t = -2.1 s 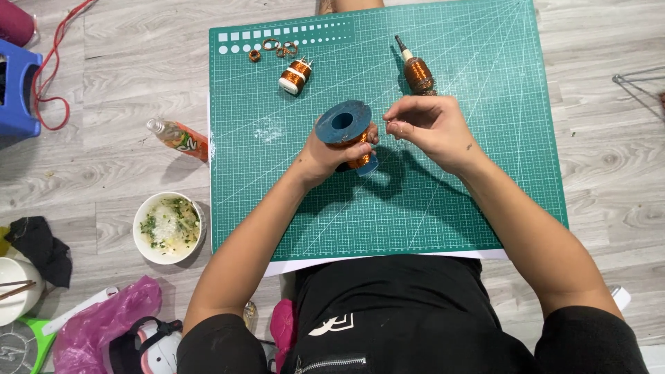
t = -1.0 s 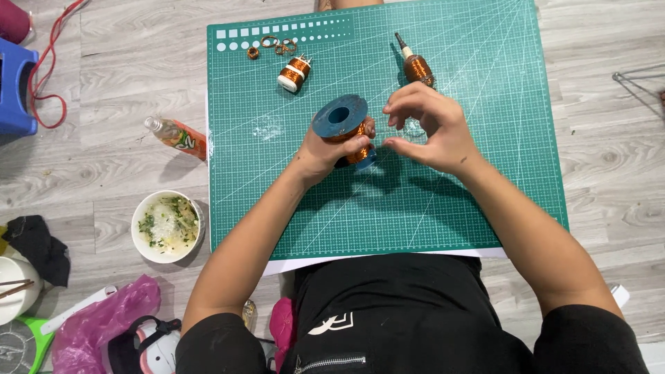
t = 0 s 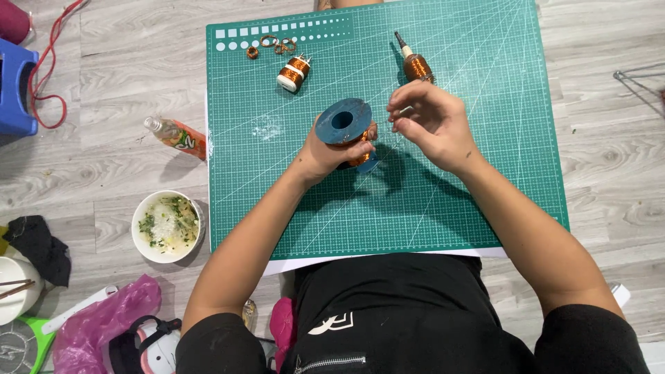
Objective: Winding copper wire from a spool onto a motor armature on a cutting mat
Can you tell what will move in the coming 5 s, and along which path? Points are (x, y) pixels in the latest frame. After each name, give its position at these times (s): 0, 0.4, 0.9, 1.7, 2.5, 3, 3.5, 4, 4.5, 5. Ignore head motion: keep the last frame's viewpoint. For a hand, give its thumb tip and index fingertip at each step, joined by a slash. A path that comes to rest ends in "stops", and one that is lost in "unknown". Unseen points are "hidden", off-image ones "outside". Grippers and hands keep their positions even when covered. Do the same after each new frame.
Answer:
blue spool of copper wire: (349, 133) (349, 131) (350, 133) (350, 137) (358, 149) (356, 147) (353, 143) (354, 145) (360, 145) (353, 137)
left hand: (378, 148)/(371, 134) (376, 146)/(372, 128) (375, 146)/(376, 129) (372, 153)/(375, 131) (374, 172)/(377, 151) (373, 170)/(374, 149) (370, 164)/(372, 149) (375, 169)/(374, 150) (384, 162)/(374, 145) (384, 153)/(374, 142)
right hand: (397, 117)/(393, 103) (388, 130)/(381, 117) (397, 138)/(382, 132) (397, 147)/(387, 148) (401, 133)/(397, 139) (412, 132)/(413, 141) (402, 151)/(422, 147) (396, 148)/(413, 143) (393, 121)/(410, 133) (386, 122)/(404, 143)

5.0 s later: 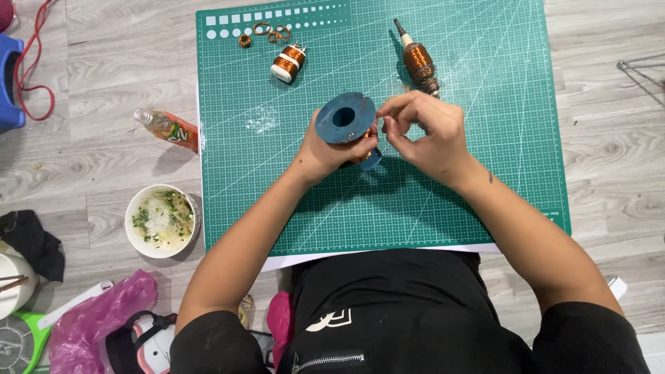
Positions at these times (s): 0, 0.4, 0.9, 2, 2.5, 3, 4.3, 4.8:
left hand: (383, 145)/(372, 134) (370, 134)/(366, 125) (372, 143)/(369, 128) (360, 140)/(372, 101) (365, 150)/(377, 121) (366, 150)/(372, 125) (363, 147)/(365, 123) (361, 143)/(360, 119)
right hand: (385, 113)/(404, 134) (397, 112)/(396, 114) (389, 129)/(394, 124) (409, 91)/(417, 88) (410, 99)/(422, 88) (425, 88)/(411, 67) (424, 87)/(418, 42) (444, 84)/(456, 108)

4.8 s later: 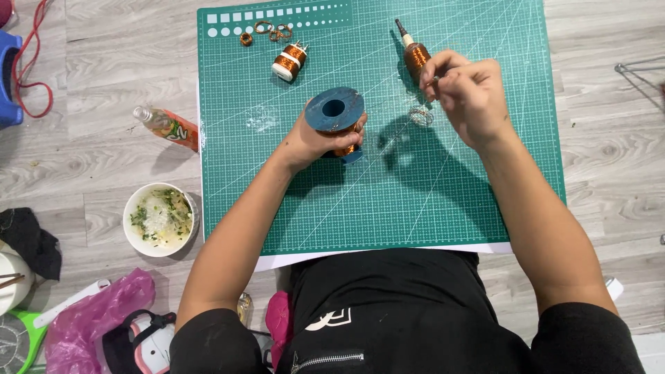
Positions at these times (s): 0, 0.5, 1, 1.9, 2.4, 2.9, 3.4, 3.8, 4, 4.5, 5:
blue spool of copper wire: (339, 123) (336, 121) (280, 104) (17, 129) (158, 180) (364, 159) (329, 116) (330, 125) (352, 138) (408, 199) (384, 144)
left hand: (361, 143)/(361, 120) (357, 139)/(365, 111) (300, 119)/(306, 87) (27, 138)/(13, 98) (212, 213)/(187, 155) (392, 192)/(361, 166) (356, 146)/(347, 118) (341, 147)/(339, 116) (357, 157)/(355, 128) (395, 189)/(398, 179) (378, 150)/(391, 122)
right hand: (443, 85)/(456, 108) (438, 87)/(431, 71) (467, 130)/(482, 152) (546, 304)/(537, 302) (542, 241)/(510, 208) (405, 178)/(376, 182) (416, 188)/(398, 194) (412, 202)/(398, 200) (419, 202)/(395, 201) (429, 140)/(420, 153) (406, 199)/(399, 208)

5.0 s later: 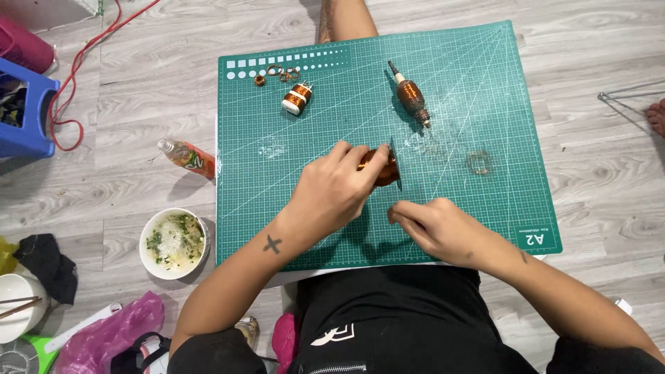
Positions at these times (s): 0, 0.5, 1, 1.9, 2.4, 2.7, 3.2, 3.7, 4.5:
blue spool of copper wire: (377, 166) (405, 222) (392, 222) (360, 165) (388, 201) (362, 157) (398, 227) (361, 162) (374, 200)
left hand: (373, 172)/(381, 146) (396, 213)/(403, 198) (390, 216)/(389, 207) (347, 170)/(357, 144) (381, 194)/(391, 173) (356, 158)/(357, 134) (392, 212)/(410, 199) (349, 169)/(358, 136) (376, 215)/(388, 173)
right hand: (399, 215)/(394, 224) (411, 180)/(402, 191) (419, 209)/(409, 218) (408, 226)/(404, 235) (403, 197)/(407, 207) (400, 223)/(405, 233) (419, 171)/(413, 177) (407, 215)/(397, 216) (422, 190)/(394, 179)

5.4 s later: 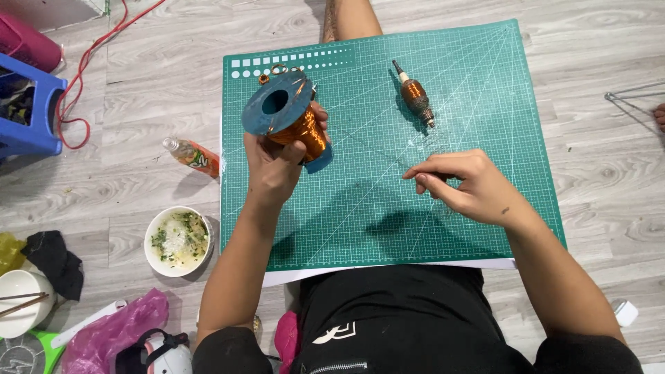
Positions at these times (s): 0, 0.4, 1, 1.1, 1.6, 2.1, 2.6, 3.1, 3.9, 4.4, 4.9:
blue spool of copper wire: (290, 121) (348, 151) (362, 158) (360, 157) (347, 152) (338, 150) (340, 154) (344, 152) (349, 158) (344, 149) (347, 154)
left hand: (304, 141)/(309, 105) (357, 182)/(354, 150) (374, 184)/(370, 148) (374, 183)/(370, 147) (369, 167)/(368, 151) (369, 159)/(364, 148) (369, 151)/(363, 153) (372, 154)/(366, 156) (375, 162)/(366, 161) (364, 160)/(362, 157) (364, 160)/(356, 162)
right hand: (423, 173)/(408, 177) (403, 186)/(388, 162) (383, 177)/(370, 167) (387, 173)/(381, 170) (396, 154)/(394, 154) (395, 154)/(393, 153) (391, 153)/(393, 157) (377, 175)/(381, 175) (381, 169)/(379, 160) (384, 171)/(383, 157) (384, 177)/(372, 147)

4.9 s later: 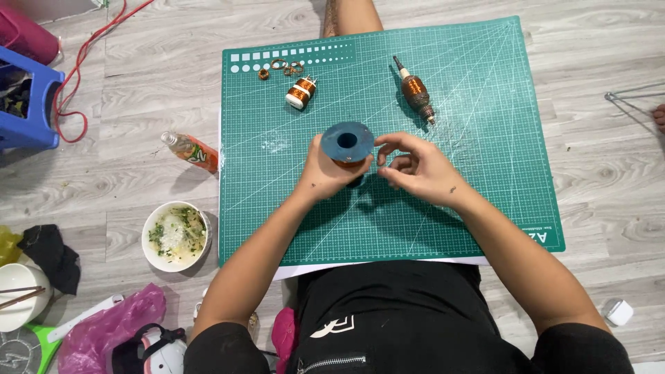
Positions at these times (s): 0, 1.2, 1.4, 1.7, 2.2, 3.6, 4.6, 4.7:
blue spool of copper wire: (348, 150) (333, 142) (356, 154) (349, 148) (345, 149) (343, 152) (320, 128) (318, 127)
left hand: (365, 156)/(357, 158) (355, 146)/(348, 146) (376, 163)/(364, 160) (372, 164)/(366, 151) (360, 160)/(353, 143) (359, 180)/(352, 151) (321, 126)/(333, 112) (317, 122)/(331, 110)
right hand: (385, 174)/(373, 143) (394, 156)/(384, 151) (389, 168)/(379, 169) (389, 168)/(381, 170) (396, 173)/(391, 173) (411, 158)/(384, 150) (403, 151)/(388, 138) (400, 152)/(387, 142)

